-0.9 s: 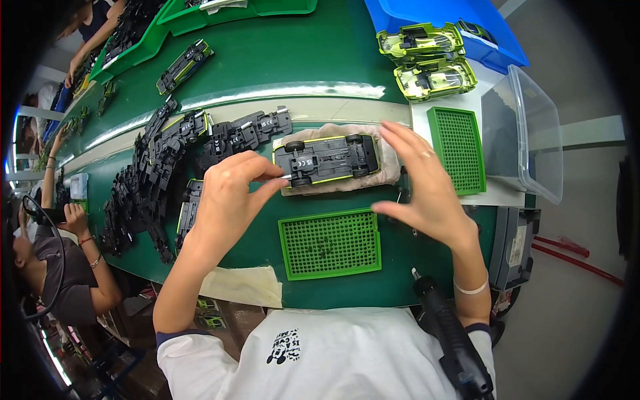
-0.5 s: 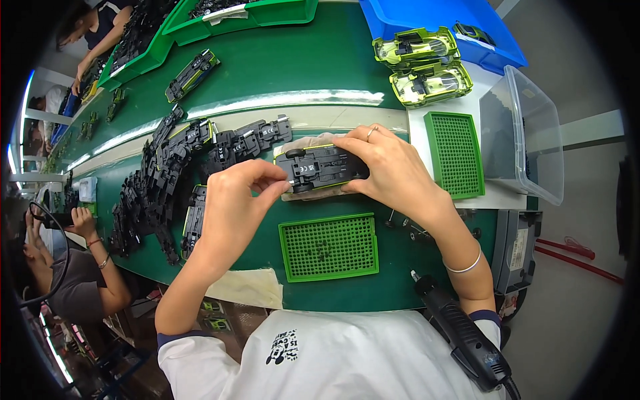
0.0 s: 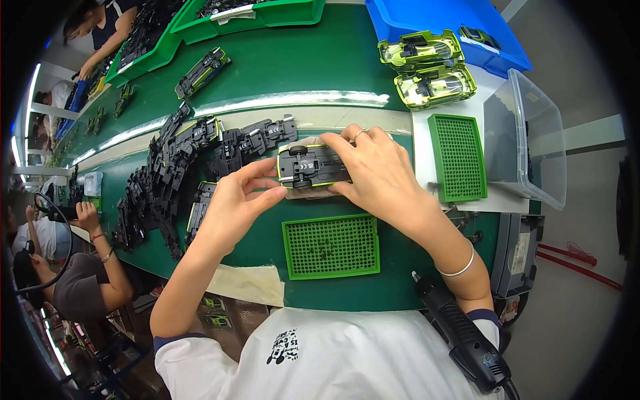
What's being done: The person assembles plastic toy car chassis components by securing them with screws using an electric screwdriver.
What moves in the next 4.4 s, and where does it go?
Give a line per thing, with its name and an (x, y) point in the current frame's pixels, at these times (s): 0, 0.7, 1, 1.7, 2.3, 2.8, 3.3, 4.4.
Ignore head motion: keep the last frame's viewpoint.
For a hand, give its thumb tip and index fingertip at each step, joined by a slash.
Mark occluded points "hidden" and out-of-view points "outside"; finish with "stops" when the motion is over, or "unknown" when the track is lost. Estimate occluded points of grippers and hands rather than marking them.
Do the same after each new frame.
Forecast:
black electric screwdriver: (461, 335) (461, 335) (461, 335) (461, 335) (461, 335) (469, 337) (528, 143) (448, 85)
left hand: (284, 188)/(275, 161) (297, 161)/(292, 156) (313, 156)/(302, 152) (310, 169)/(305, 150) (285, 167)/(283, 148) (293, 172)/(289, 152) (303, 174)/(298, 157) (305, 168)/(295, 151)
right hand: (342, 184)/(333, 141) (338, 180)/(341, 143) (341, 180)/(344, 142) (354, 186)/(347, 140) (388, 195)/(386, 158) (423, 325)/(437, 304) (582, 190)/(525, 83) (361, 123)/(404, 79)

